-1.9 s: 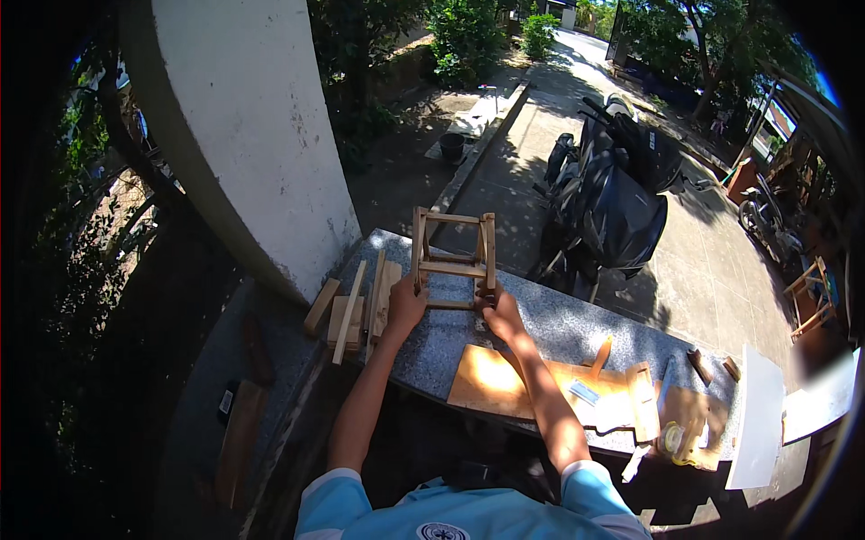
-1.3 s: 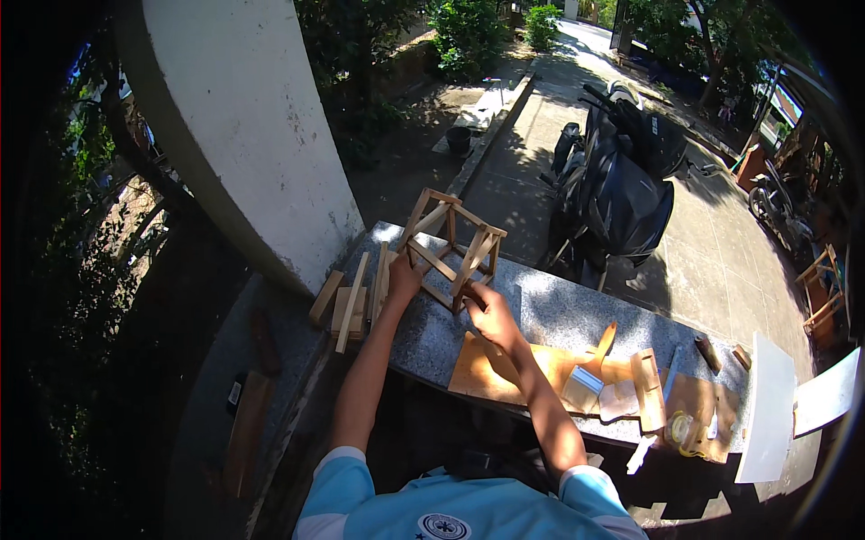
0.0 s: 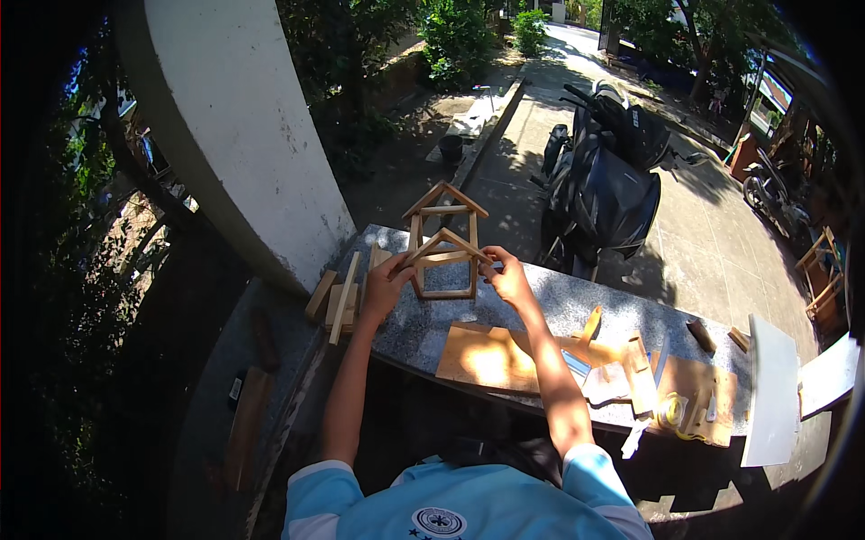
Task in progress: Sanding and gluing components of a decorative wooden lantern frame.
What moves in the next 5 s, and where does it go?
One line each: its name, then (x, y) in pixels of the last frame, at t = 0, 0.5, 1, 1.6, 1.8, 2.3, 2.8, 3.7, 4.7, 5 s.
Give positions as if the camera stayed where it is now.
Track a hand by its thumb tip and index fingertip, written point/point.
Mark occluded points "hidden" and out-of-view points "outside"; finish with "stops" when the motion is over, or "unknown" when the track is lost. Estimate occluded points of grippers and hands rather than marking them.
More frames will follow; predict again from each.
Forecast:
wooden lantern frame: (445, 243) (445, 244) (445, 256) (429, 252) (429, 251) (423, 237) (421, 237) (421, 238) (419, 260) (419, 260)
left hand: (410, 271)/(409, 254) (402, 264)/(399, 250) (404, 263)/(394, 252) (384, 247)/(371, 224) (434, 281)/(425, 257) (397, 261)/(401, 247) (386, 253)/(393, 238) (417, 261)/(410, 248) (410, 292)/(402, 275) (413, 288)/(403, 279)
right hand: (480, 267)/(480, 253) (476, 271)/(474, 259) (499, 264)/(502, 237) (475, 275)/(472, 259) (481, 266)/(483, 243) (507, 312)/(503, 295) (474, 285)/(475, 249) (456, 255)/(454, 223) (436, 235)/(444, 220) (438, 232)/(445, 219)

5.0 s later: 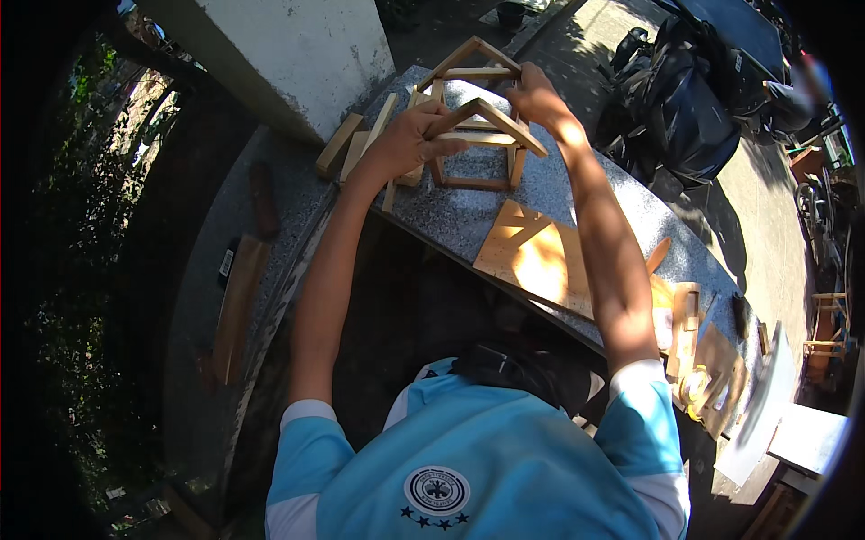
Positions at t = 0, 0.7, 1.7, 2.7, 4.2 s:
short wooden stick: hidden hidden (555, 142) (580, 172) (458, 221)
left hand: (467, 149)/(453, 134) (467, 150)/(458, 128) (471, 151)/(465, 138) (466, 148)/(455, 108) (458, 232)/(453, 217)
right hand: (506, 86)/(517, 75) (514, 91)/(512, 63) (521, 81)/(513, 74) (573, 121)/(568, 110) (617, 349)/(650, 337)

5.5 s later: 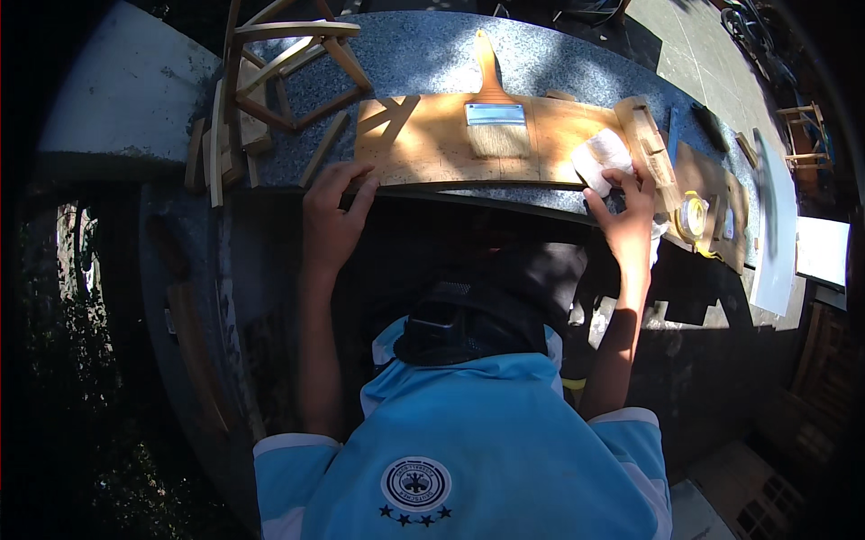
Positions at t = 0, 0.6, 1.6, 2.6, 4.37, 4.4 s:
orange-handled paintbrush: (495, 108) (534, 77) (404, 209) (618, 317) (514, 144) (513, 152)
left hand: (372, 183)/(369, 171) (378, 162)/(372, 141) (352, 156)/(360, 144) (564, 182)/(636, 144) (166, 338)/(159, 335) (168, 339)/(161, 336)
right hand: (588, 200)/(607, 176) (513, 82)/(517, 74) (399, 222)/(372, 212) (624, 330)/(627, 314) (516, 131)/(505, 116) (504, 142)/(493, 126)

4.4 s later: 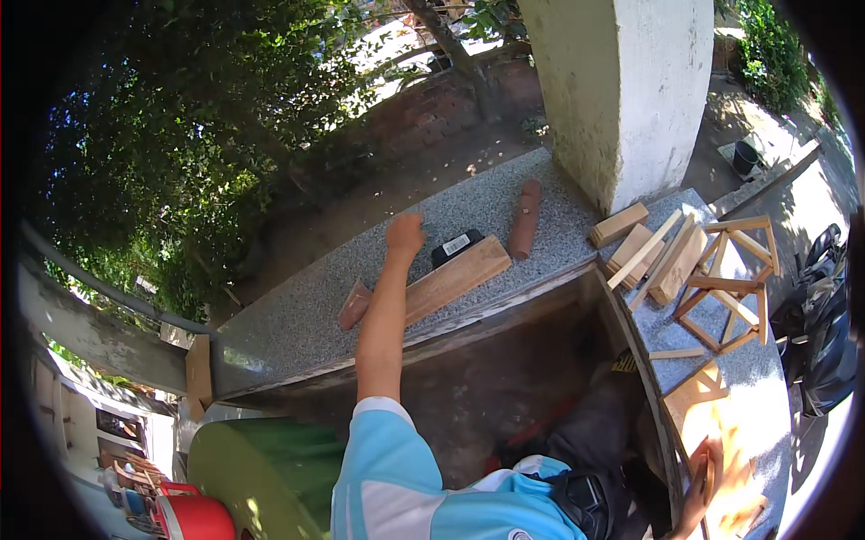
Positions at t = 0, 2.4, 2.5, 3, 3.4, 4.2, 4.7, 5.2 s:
orange-handled paintbrush: (710, 466) (703, 465) (729, 477) (721, 479) (716, 497) outside outside outside
wooden hand plane body: (736, 533) (736, 533) (736, 533) (736, 533) (736, 533) outside (717, 451) (713, 441)
right hand: (714, 456)/(721, 442) (709, 466)/(722, 451) (720, 470)/(737, 459) (715, 478)/(725, 466) (715, 489)/(729, 479) outside unknown

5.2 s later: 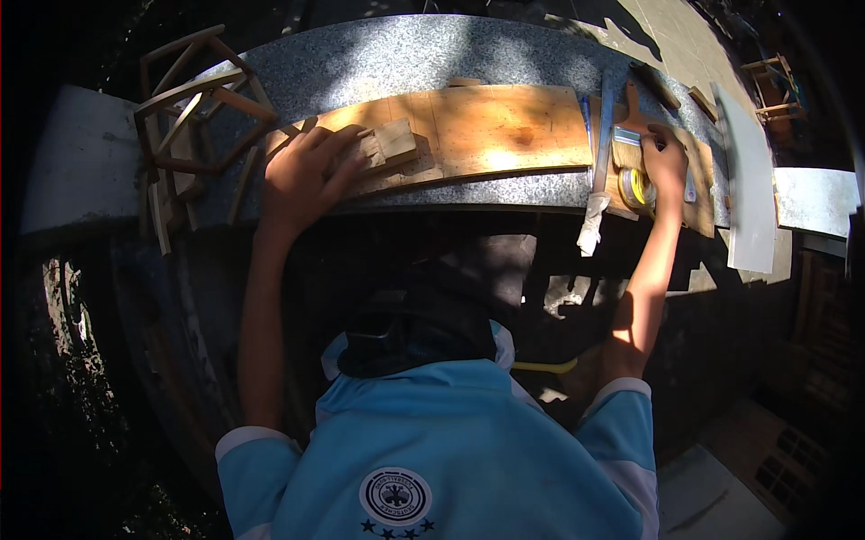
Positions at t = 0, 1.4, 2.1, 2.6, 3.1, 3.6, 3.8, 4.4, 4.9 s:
wooden hand plane body: (362, 151) (344, 163) (360, 147) (390, 148) (385, 146) (382, 151) (394, 144) (386, 139) (377, 152)
sandpaper-covered sanding stick: (654, 86) (654, 86) (656, 81) (570, 64) (447, 103) (430, 118) (380, 163) (479, 54) (406, 123)
left hand: (359, 160)/(353, 136) (301, 229)/(275, 196) (339, 186)/(311, 163) (371, 173)/(351, 136) (381, 170)/(366, 147) (383, 171)/(367, 144) (383, 169)/(366, 142) (387, 175)/(362, 136) (394, 174)/(364, 144)
right hand: (646, 133)/(649, 124) (416, 196)/(379, 162) (661, 97)/(661, 80) (559, 90)/(574, 48) (426, 119)/(428, 91) (428, 137)/(424, 115) (396, 180)/(391, 154) (495, 100)/(468, 66) (411, 139)/(398, 120)

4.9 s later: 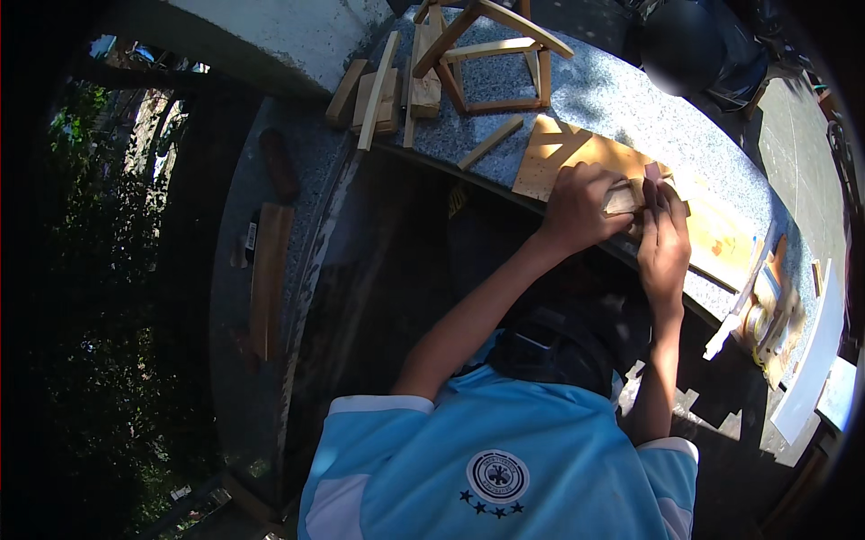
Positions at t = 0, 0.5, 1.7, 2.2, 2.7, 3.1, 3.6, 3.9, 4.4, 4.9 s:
wooden hand plane body: (630, 197) (623, 194) (629, 193) (628, 193) (632, 189) (635, 188) (622, 185) (621, 182) (631, 185) (650, 181)
sandpaper-covered sanding stick: (653, 186) (666, 178) (677, 151) (677, 150) (701, 153) (700, 172) (670, 148) (671, 138) (677, 176) (718, 192)
right hand: (662, 206)/(657, 184) (672, 203)/(665, 175) (642, 183)/(651, 153) (643, 182)/(651, 155) (681, 181)/(685, 154) (662, 192)/(673, 167) (645, 182)/(650, 157) (640, 175)/(643, 150) (653, 197)/(650, 166) (695, 210)/(707, 179)

